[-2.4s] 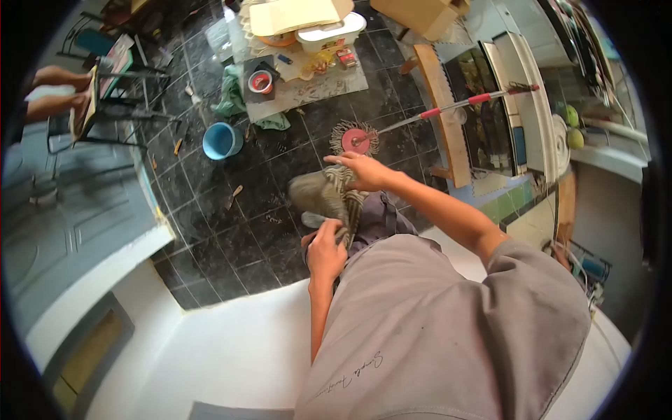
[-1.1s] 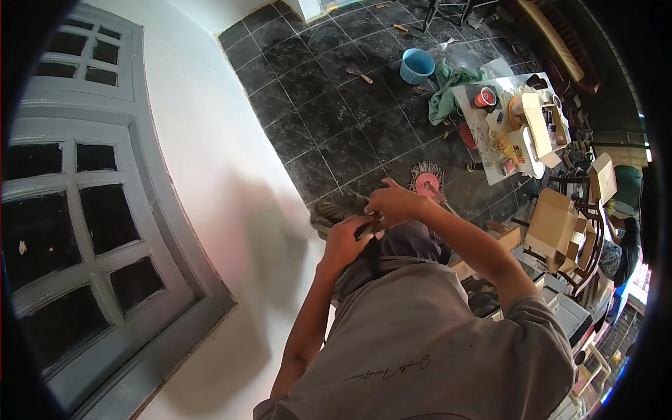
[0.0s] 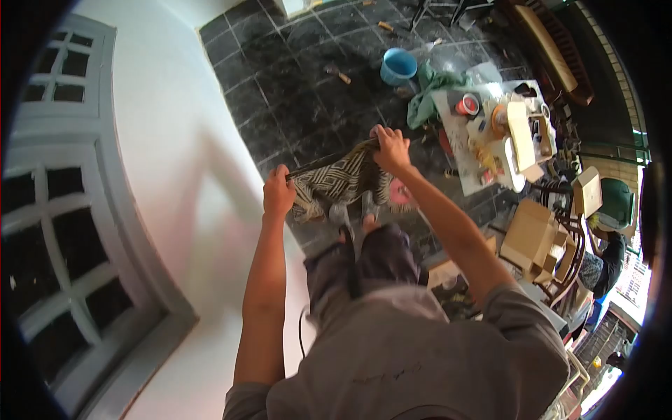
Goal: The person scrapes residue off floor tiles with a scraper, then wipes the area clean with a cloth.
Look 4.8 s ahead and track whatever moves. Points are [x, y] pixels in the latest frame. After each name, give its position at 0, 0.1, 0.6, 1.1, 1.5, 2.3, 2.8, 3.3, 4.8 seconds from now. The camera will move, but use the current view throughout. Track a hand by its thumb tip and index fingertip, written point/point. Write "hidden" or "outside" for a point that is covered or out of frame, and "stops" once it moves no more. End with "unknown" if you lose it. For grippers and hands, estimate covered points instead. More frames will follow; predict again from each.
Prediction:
diamond-patterned cloth: [338, 183] [331, 158] [326, 133] [299, 102] [303, 132] [294, 109] [293, 103] [293, 105] [283, 80]
left hand: [292, 183]/[286, 172] [296, 161]/[288, 144] [325, 154]/[318, 149] [296, 103]/[290, 95] [301, 141]/[297, 134] [277, 100]/[272, 102] [275, 100]/[271, 100] [275, 99]/[270, 99] [280, 84]/[272, 75]
right hand: [377, 153]/[374, 134] [363, 128]/[369, 107] [333, 148]/[338, 138] [302, 95]/[308, 84] [309, 139]/[314, 127] [315, 89]/[322, 88] [317, 96]/[323, 94] [315, 93]/[322, 92] [293, 72]/[299, 58]

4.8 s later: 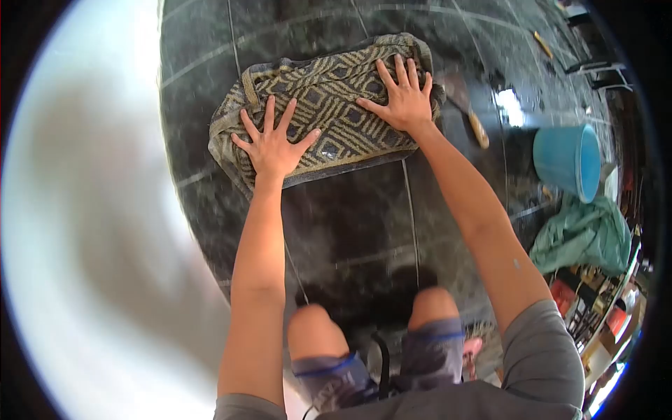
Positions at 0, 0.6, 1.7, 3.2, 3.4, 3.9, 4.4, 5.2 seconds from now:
diamond-patterned cloth: [326, 113] [338, 168] [272, 53] [371, 81] [378, 47] outside [333, 8] [319, 258]
left hand: [314, 124]/[290, 90] [338, 203]/[309, 174] [269, 76]/[241, 59] [352, 113]/[322, 85] [363, 57]/[333, 33] [336, 0]/outside [324, 20]/[309, 10] [332, 272]/[316, 267]
right hand: [359, 92]/[380, 51] [373, 161]/[380, 119] [295, 34]/[308, 4] [401, 84]/[411, 51] [406, 51]/[421, 25] outside [354, 16]/[348, 1] [355, 270]/[335, 249]

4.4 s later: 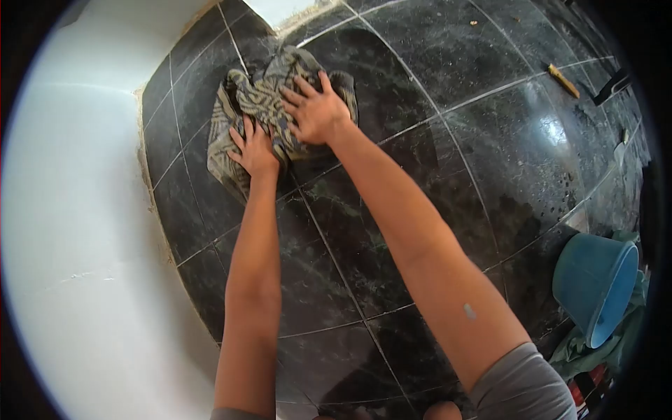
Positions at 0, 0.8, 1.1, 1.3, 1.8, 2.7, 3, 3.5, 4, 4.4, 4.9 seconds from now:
diamond-patterned cloth: [273, 113] [293, 360] [321, 298] [304, 233] [297, 176] [335, 198] [364, 274] [319, 232] [361, 365] [356, 370] [353, 376]
left hand: [270, 129]/[255, 117] [311, 369]/[297, 362] [330, 322]/[307, 303] [308, 258]/[281, 234] [284, 201]/[257, 179] [327, 238]/[302, 206] [350, 324]/[338, 295] [312, 271]/[290, 248] [350, 393]/[334, 379] [348, 395]/[332, 382] [327, 388]/[313, 377]
right hand: [289, 124]/[284, 100] [315, 380]/[297, 361] [346, 325]/[338, 294] [329, 244]/[327, 202] [323, 168]/[328, 126] [377, 196]/[394, 152] [403, 291]/[419, 248] [334, 222]/[344, 174] [392, 383]/[400, 361] [391, 383]/[397, 365] [395, 387]/[402, 364]

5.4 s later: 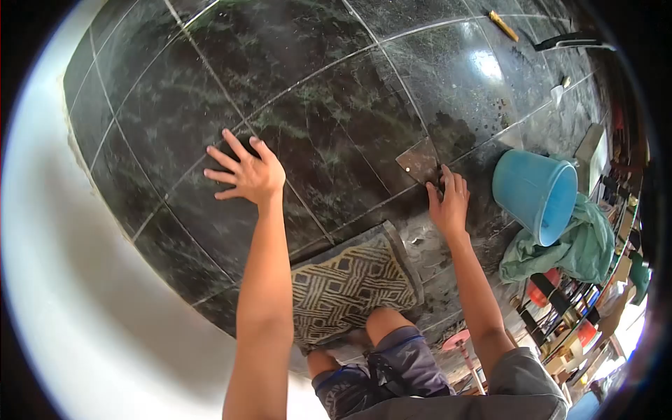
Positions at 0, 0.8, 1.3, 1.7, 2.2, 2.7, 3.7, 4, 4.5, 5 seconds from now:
wooden-handled metal scraper: [425, 168] [369, 121] [365, 118] [366, 119] [361, 112] [341, 136] [356, 83] [359, 81] [359, 77] [355, 75]
right hand: [431, 185]/[444, 166] [360, 142]/[375, 113] [352, 139]/[366, 112] [353, 139]/[366, 112] [349, 139]/[359, 111] [327, 157]/[339, 126] [344, 104]/[356, 73] stops

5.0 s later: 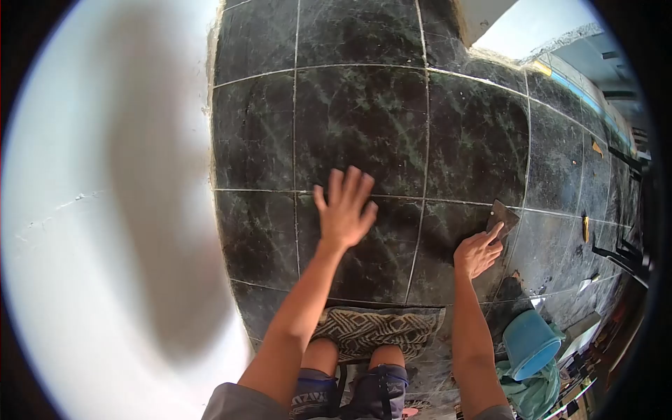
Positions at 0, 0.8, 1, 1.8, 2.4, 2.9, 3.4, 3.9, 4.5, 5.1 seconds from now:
wooden-handled metal scraper: [500, 223] [501, 220] [491, 197] [279, 127] [277, 127] [278, 122] [278, 117] [279, 115] [278, 108] [279, 97]
left hand: [372, 207]/[365, 178] [335, 173]/[316, 146] [336, 174]/[317, 147] [340, 177]/[317, 148] [339, 174]/[316, 146] [340, 175]/[317, 146] [339, 176]/[316, 147] [339, 174]/[318, 148] [338, 174]/[320, 148] [341, 176]/[324, 158]
right hand: [484, 233]/[503, 223] [486, 233]/[505, 223] [474, 203]/[497, 193] [275, 147]/[295, 115] [276, 148]/[293, 115] [276, 144]/[295, 112] [278, 141]/[295, 108] [278, 134]/[295, 101] [276, 125]/[296, 94] [277, 117]/[294, 89]

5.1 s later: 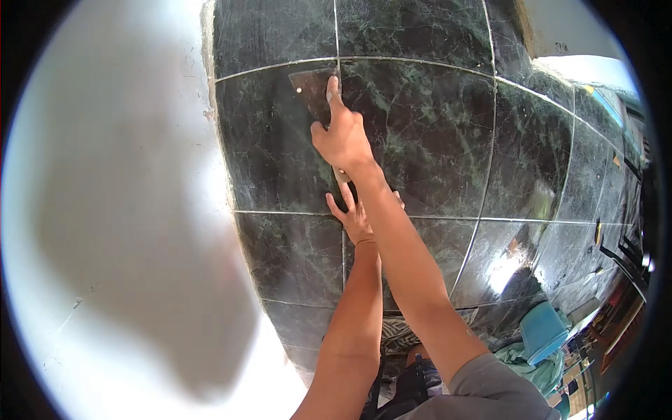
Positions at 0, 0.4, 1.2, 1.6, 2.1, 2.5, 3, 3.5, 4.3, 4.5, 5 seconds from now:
wooden-handled metal scraper: [319, 98] [320, 103] [441, 150] [535, 223] [533, 189] [530, 188] [531, 189] [534, 190] [473, 311] [473, 311] [458, 323]
left hand: [394, 193]/[374, 172] [390, 193]/[372, 169] [392, 196]/[369, 163] [389, 193]/[369, 162] [389, 193]/[368, 162] [390, 194]/[368, 163] [390, 194]/[368, 164] [393, 191]/[374, 163] [420, 313]/[418, 304] [436, 299]/[432, 287] [426, 321]/[428, 313]
right hand: [321, 128]/[338, 86] [324, 131]/[341, 85] [426, 177]/[461, 145] [523, 230]/[548, 219] [518, 197]/[542, 192] [516, 197]/[538, 191] [517, 196]/[538, 191] [519, 197]/[540, 194] [461, 315]/[481, 312] [460, 315]/[479, 312] [448, 324]/[462, 324]

